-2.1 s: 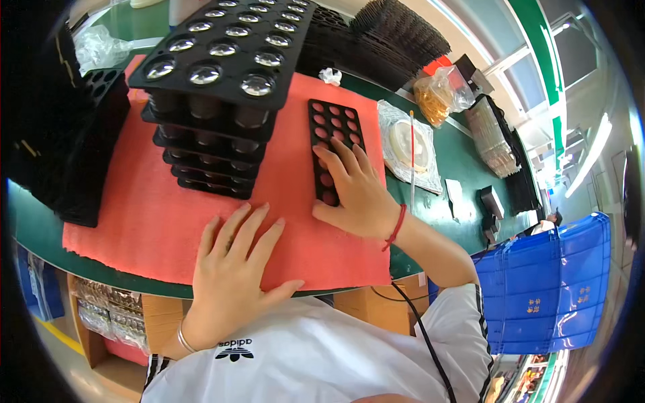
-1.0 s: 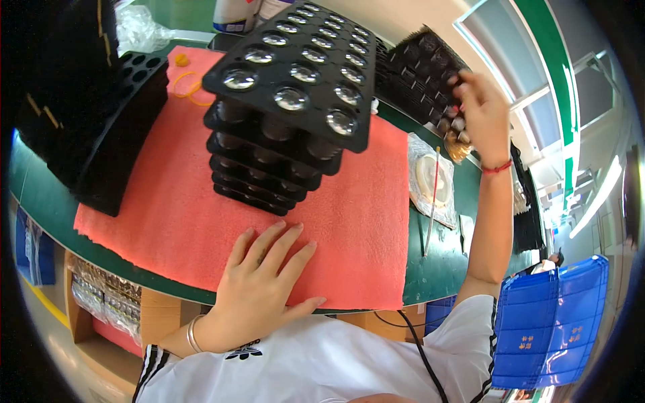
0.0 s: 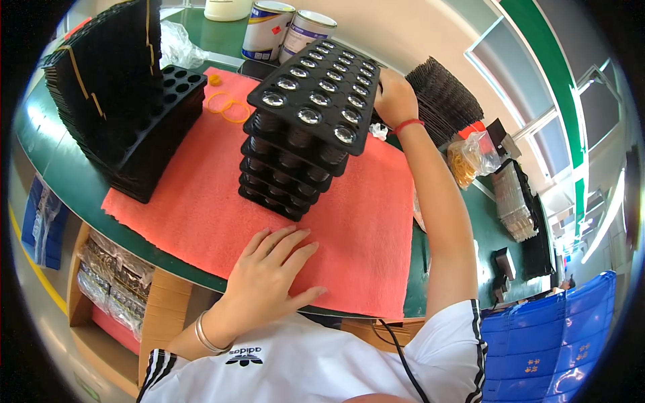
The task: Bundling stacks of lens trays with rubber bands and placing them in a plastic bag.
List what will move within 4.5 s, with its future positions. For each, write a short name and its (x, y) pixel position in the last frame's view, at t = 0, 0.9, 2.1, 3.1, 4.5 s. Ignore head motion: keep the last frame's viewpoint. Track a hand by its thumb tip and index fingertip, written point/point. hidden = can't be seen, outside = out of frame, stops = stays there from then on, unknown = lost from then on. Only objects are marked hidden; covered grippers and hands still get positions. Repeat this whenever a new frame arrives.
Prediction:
empty black tray with holes: (370, 59) (374, 75) stops
stack of black lens trays: (305, 126) (305, 126) (293, 117) (259, 185) (259, 314)
yellow rubber band: (236, 112) (235, 115) (324, 235) (323, 230) outside
left hand: (316, 287)/(312, 247) (227, 121)/(229, 108) (292, 215)/(224, 153) (266, 280)/(206, 241) outside
right hand: (373, 85)/(371, 76) (343, 260)/(343, 244) (321, 226)/(325, 218) (326, 222)/(323, 200) (392, 382)/outside

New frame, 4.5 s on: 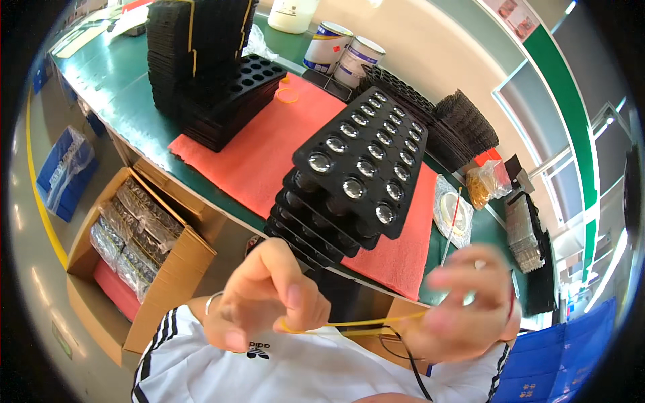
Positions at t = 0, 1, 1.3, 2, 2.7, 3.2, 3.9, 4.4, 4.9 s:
stack of black lens trays: (353, 181) (317, 191) (322, 195) (351, 204) (350, 202) (371, 202) (357, 181) (341, 181) (326, 173)
yellow rubber band: (353, 325) (325, 178) (319, 171) (332, 179) (320, 177) (314, 170) (364, 157) (353, 162) (346, 141)
left hand: (244, 355)/(297, 290) (248, 234)/(239, 252) (273, 244)/(255, 254) (302, 258)/(299, 277) (290, 260)/(284, 255) (315, 270)/(312, 253) (300, 267)/(307, 281) (284, 261)/(300, 280) (274, 257)/(290, 277)
right hand: (424, 302)/(412, 326) (396, 203)/(336, 116) (394, 208)/(334, 118) (403, 209)/(355, 117) (404, 221)/(355, 126) (405, 241)/(350, 139) (401, 188)/(378, 89) (356, 257)/(358, 246) (371, 222)/(381, 225)

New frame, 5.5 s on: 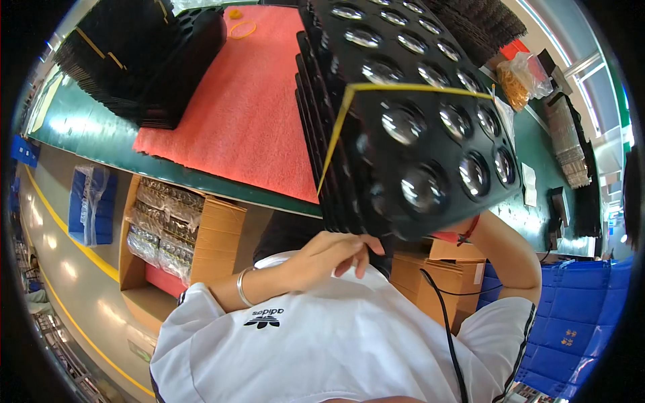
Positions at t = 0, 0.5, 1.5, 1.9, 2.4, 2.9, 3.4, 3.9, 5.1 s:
stack of black lens trays: (403, 121) (391, 105) (366, 89) (323, 103) (369, 134) (373, 126) (373, 126) (373, 126) (370, 138)
yellow rubber band: (353, 89) (359, 76) (397, 56) (465, 101) (406, 30) (402, 29) (402, 29) (402, 29) (356, 3)
yellow rubber band: (242, 29) (242, 29) (242, 29) (242, 29) (242, 29) (242, 29) (265, 30) hidden (302, 155)
left hand: (358, 239)/(373, 256) (263, 57)/(263, 73) (278, 61)/(284, 36) (236, 186)/(240, 124) (307, 232)/(269, 197) (260, 152)/(262, 112) (268, 34)/(262, 38) outside (290, 215)/(295, 232)
right hand: (396, 244)/(377, 189) (392, 193)/(382, 131) (368, 197)/(397, 197) (408, 168)/(431, 156) (415, 117)/(411, 107) (417, 123)/(410, 111) (440, 142)/(440, 133) (558, 83)/(584, 57) (409, 169)/(273, 71)

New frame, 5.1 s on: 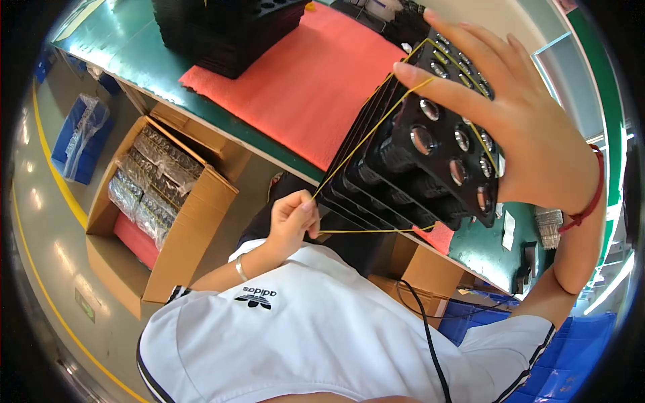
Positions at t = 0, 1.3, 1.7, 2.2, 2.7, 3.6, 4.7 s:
stack of black lens trays: (418, 141) (408, 146) (408, 125) (403, 92) (446, 79) (435, 61) (433, 74)
yellow rubber band: (428, 41) (449, 76) (448, 73) (470, 54) (480, 111) (458, 81) (453, 85)
yellow rubber band: (371, 136) (420, 130) (444, 116) (483, 61) (456, 74) (419, 38) (425, 40)
left hand: (307, 198)/(306, 216) (326, 216)/(336, 234) (316, 205)/(332, 227) (296, 152)/(306, 194) (349, 66)/(335, 93) (350, 53)/(341, 53) outside
right hand: (448, 167)/(395, 66) (530, 27)/(496, 14) (456, 66)/(419, 59) (463, 79)/(423, 63) (508, 101)/(478, 79) (498, 108)/(476, 98) (510, 175)/(502, 144)

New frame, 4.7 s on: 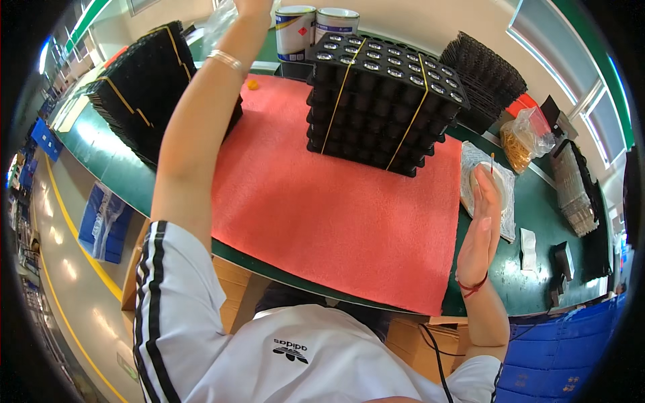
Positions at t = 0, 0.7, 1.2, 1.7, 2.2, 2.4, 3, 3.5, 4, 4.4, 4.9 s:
yellow rubber band: (415, 113) (415, 113) (415, 113) (415, 113) (415, 113) (415, 113) (415, 113) (415, 113) (415, 113) (415, 113) (417, 126)
clear plastic bag with label: (220, 25) (244, 281) (346, 182) (351, 203) (379, 224) (375, 217) (355, 209) (350, 239) (350, 223) (348, 201) (348, 201)
left hand: outside outside/(357, 21) (340, 188)/(344, 181) (318, 241)/(336, 230) (320, 235)/(328, 225) (343, 236)/(350, 227) (269, 198)/(262, 193) (307, 248)/(339, 193) (297, 235)/(337, 187) (263, 73)/(274, 47) (303, 36)/(341, 65)
right hand: (495, 215)/(482, 173) (499, 201)/(492, 159) (389, 257)/(382, 234) (415, 213)/(429, 198) (434, 237)/(436, 218) (426, 219)/(420, 204) (422, 254)/(426, 228) (404, 299)/(410, 283) (418, 259)/(408, 218) (470, 163)/(459, 137) (463, 90)/(419, 93)

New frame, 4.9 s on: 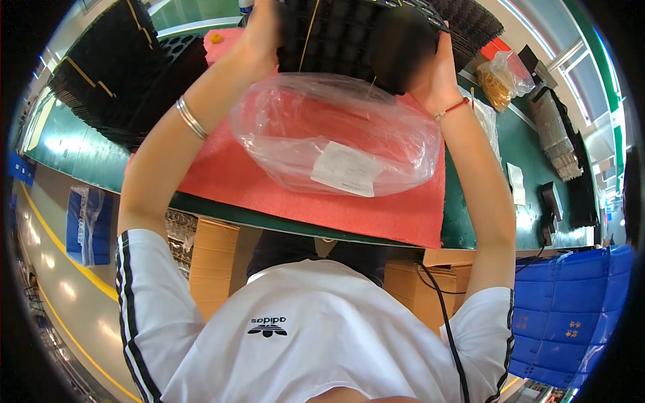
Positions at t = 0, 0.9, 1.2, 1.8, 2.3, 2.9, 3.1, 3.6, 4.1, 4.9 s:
stack of black lens trays: (353, 42) (344, 67) (349, 85) stops
yellow rubber band: (392, 60) (411, 73) (427, 101) (425, 95) stops
yellow rubber band: (309, 35) (248, 54) (294, 73) (287, 66) stops
clear plastic bag with label: (335, 133) (335, 133) (335, 133) (331, 173) (333, 169) (338, 169) (337, 167) (340, 130) (355, 105) (363, 76)
left hand: outside/(315, 4) (192, 16)/(241, 17) (223, 36)/(271, 49) (259, 96)/(272, 76) (265, 71)/(267, 49) (250, 79)/(254, 50) (242, 135)/(242, 105) (222, 27)/(241, 10) outside unknown
right hand: (444, 26)/(398, 29) (473, 74)/(444, 50) (445, 120)/(438, 89) (421, 124)/(415, 102) (415, 126)/(410, 108) (458, 90)/(459, 92) (436, 143)/(441, 113) (477, 92)/(463, 61) (509, 28)/(504, 23) (546, 11)/outside

